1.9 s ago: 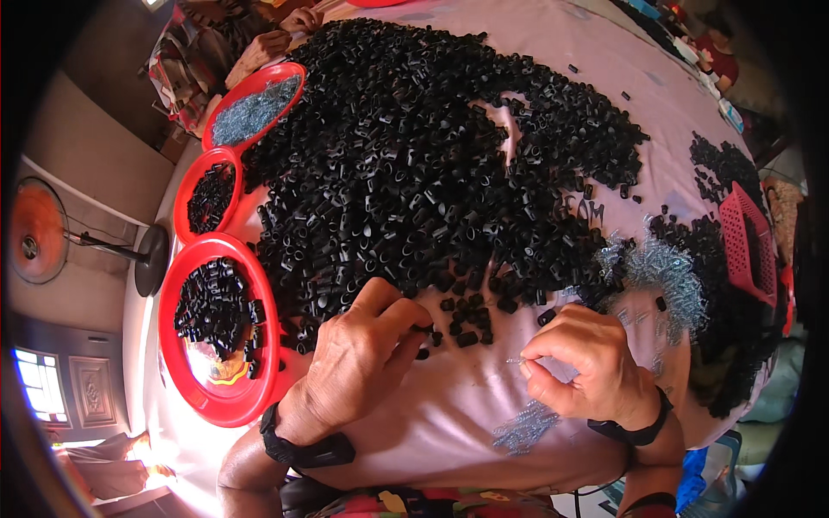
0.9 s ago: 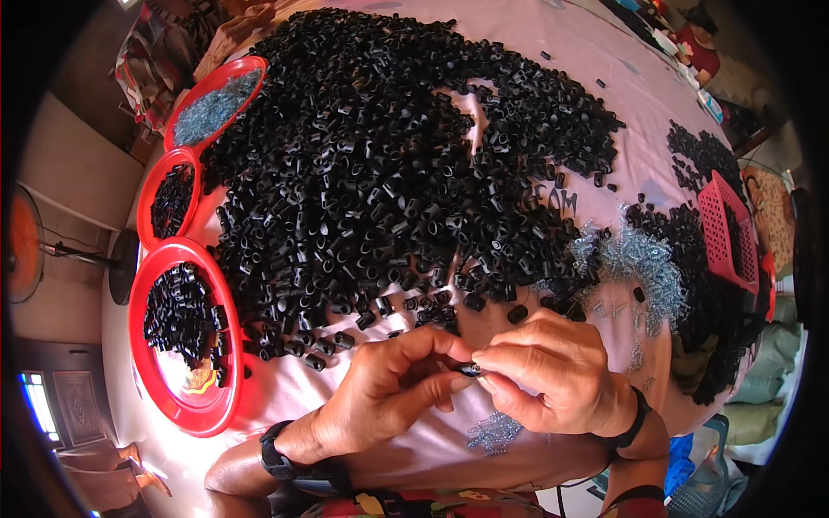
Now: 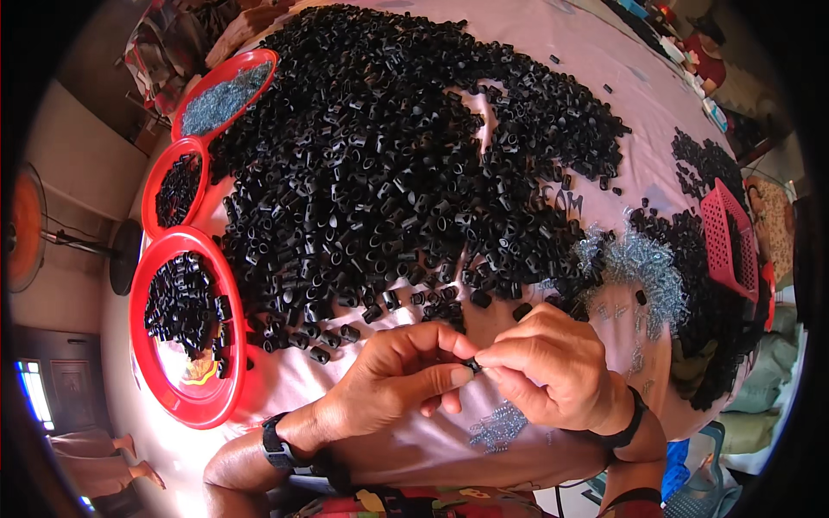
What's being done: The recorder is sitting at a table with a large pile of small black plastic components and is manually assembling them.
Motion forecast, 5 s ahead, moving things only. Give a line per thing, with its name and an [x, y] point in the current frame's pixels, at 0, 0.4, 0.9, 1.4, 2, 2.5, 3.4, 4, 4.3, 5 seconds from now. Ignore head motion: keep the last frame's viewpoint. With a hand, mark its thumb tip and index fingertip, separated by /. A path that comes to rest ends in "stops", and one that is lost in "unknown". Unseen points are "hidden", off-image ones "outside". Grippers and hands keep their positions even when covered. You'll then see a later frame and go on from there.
small black plastic plunger: [471, 365] [475, 364] [474, 363] [473, 361] [399, 294] [445, 334] [463, 348] [466, 351] stops
black plastic barrel shell: hidden hidden hidden hidden [439, 334] [478, 343] [475, 346] [475, 351] [476, 356] hidden
left hand: [463, 371]/[476, 355] [468, 371]/[480, 356] [463, 368]/[480, 355] [461, 369]/[480, 349] [391, 302]/[404, 282] [436, 343]/[445, 320] [455, 358]/[463, 335] [456, 363]/[462, 340] [458, 370]/[463, 350] [456, 365]/[458, 348]
right hand: [487, 364]/[482, 351] [483, 367]/[489, 354] [489, 364]/[492, 359] [495, 368]/[482, 357] [484, 357]/[463, 331] [486, 347]/[484, 339] [484, 349]/[475, 327] [485, 352]/[478, 336] [488, 356]/[485, 344] [484, 355]/[479, 339]

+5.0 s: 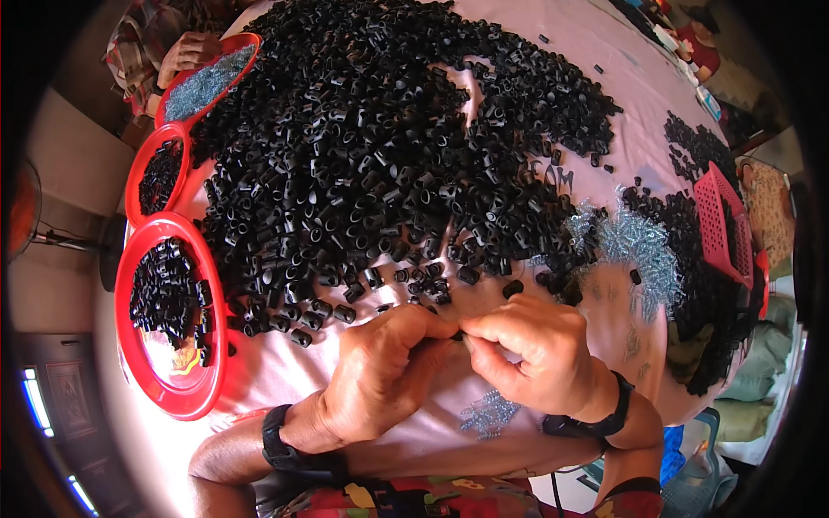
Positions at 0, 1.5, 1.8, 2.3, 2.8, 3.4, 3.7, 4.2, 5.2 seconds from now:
small black plastic plunger: [457, 335] [462, 348] [463, 350] [467, 343] [387, 298] hidden hidden hidden hidden
black plastic barrel shell: hidden [464, 339] [464, 342] [469, 337] [388, 294] hidden hidden hidden hidden
small black plastic plunger: hidden hidden hidden hidden hidden hidden [384, 313] [421, 320] hidden
left hand: [444, 347]/[446, 329] [448, 329]/[467, 336] [455, 346]/[474, 362] [435, 318]/[461, 328] [380, 306]/[405, 309] [170, 271]/[207, 263] [373, 336]/[378, 301] [407, 341]/[416, 312] [453, 342]/[468, 315]
right hand: [473, 336]/[467, 319] [454, 352]/[453, 300] [455, 353]/[455, 307] [459, 343]/[460, 302] [454, 363]/[455, 301] [478, 317]/[472, 286] [508, 366]/[517, 358] [500, 358]/[512, 356] [484, 340]/[487, 330]

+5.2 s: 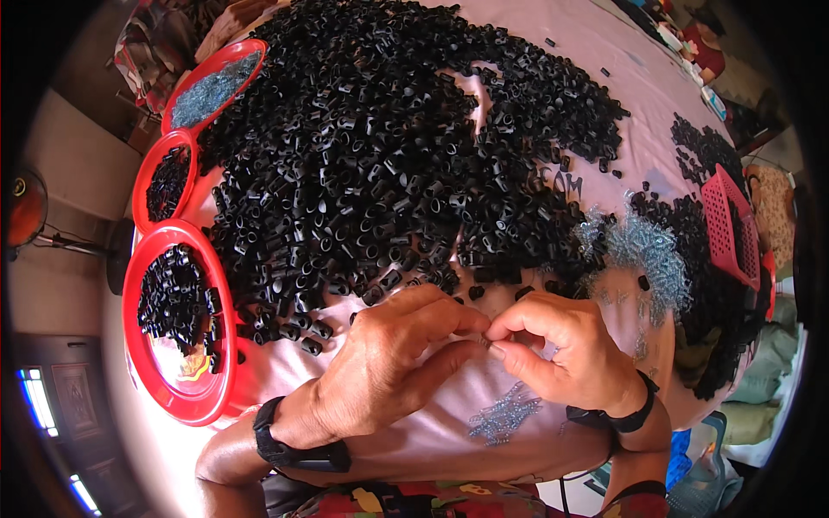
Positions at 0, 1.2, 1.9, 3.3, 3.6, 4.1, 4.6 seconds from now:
small black plastic plunger: hidden [454, 314] [464, 344] [415, 355] [410, 336] [446, 341] [463, 346]
small metal spring: [486, 342] [492, 327] hidden [413, 355] [409, 335] [447, 340] hidden
left hand: [463, 349]/[477, 322] [446, 341]/[458, 303] [455, 363]/[459, 333] [409, 377]/[417, 344] [404, 354]/[411, 327] [438, 356]/[449, 333] [455, 363]/[465, 337]
right hand: [493, 347]/[496, 338] [509, 329]/[505, 316] [491, 346]/[488, 335] outside [483, 330]/[464, 297] [486, 333]/[483, 310] [484, 346]/[462, 317]

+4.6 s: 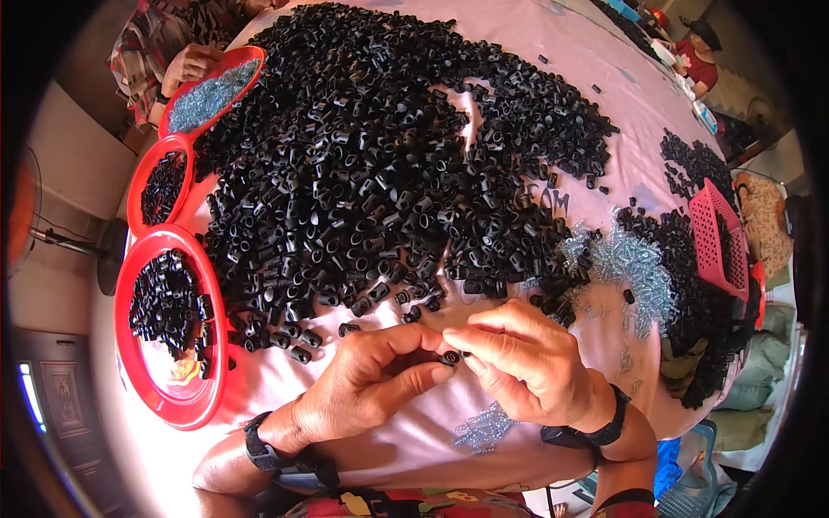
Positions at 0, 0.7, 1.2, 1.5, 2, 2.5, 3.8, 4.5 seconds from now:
left hand: [442, 374]/[452, 349] [443, 371]/[444, 351] [442, 377]/[441, 356] [440, 379]/[442, 360] [436, 376]/[439, 360] [434, 380]/[442, 356] [454, 352]/[459, 352] [455, 361]/[466, 377]
right hand: [470, 358]/[448, 330] [467, 357]/[462, 334] [470, 364]/[468, 352] [466, 365]/[466, 360] [464, 365]/[464, 360] [469, 366]/[470, 356] [445, 374]/[448, 325] [452, 373]/[457, 330]

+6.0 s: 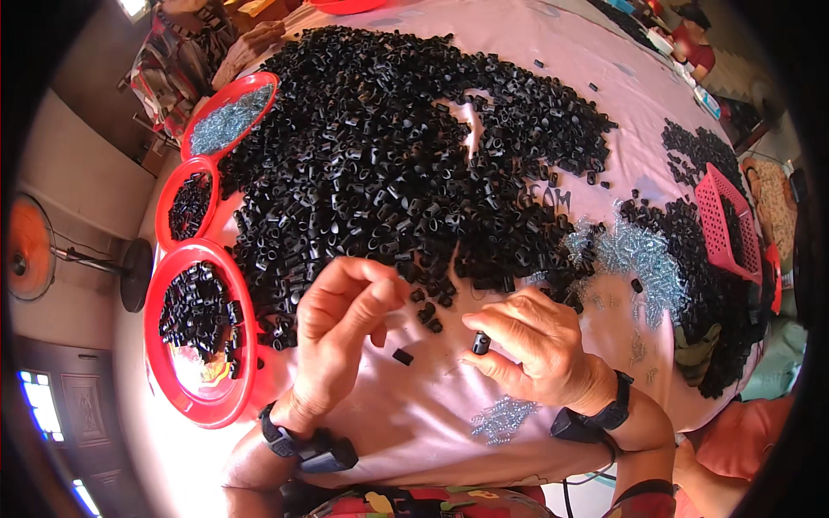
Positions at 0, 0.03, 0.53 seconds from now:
black plastic barrel shell: [482, 342] [481, 342] [469, 360]
left hand: [379, 285]/[390, 277] [394, 294]/[404, 289] [458, 359]/[472, 365]
right hand: [467, 357]/[473, 315] [467, 357]/[471, 314] [460, 371]/[458, 326]

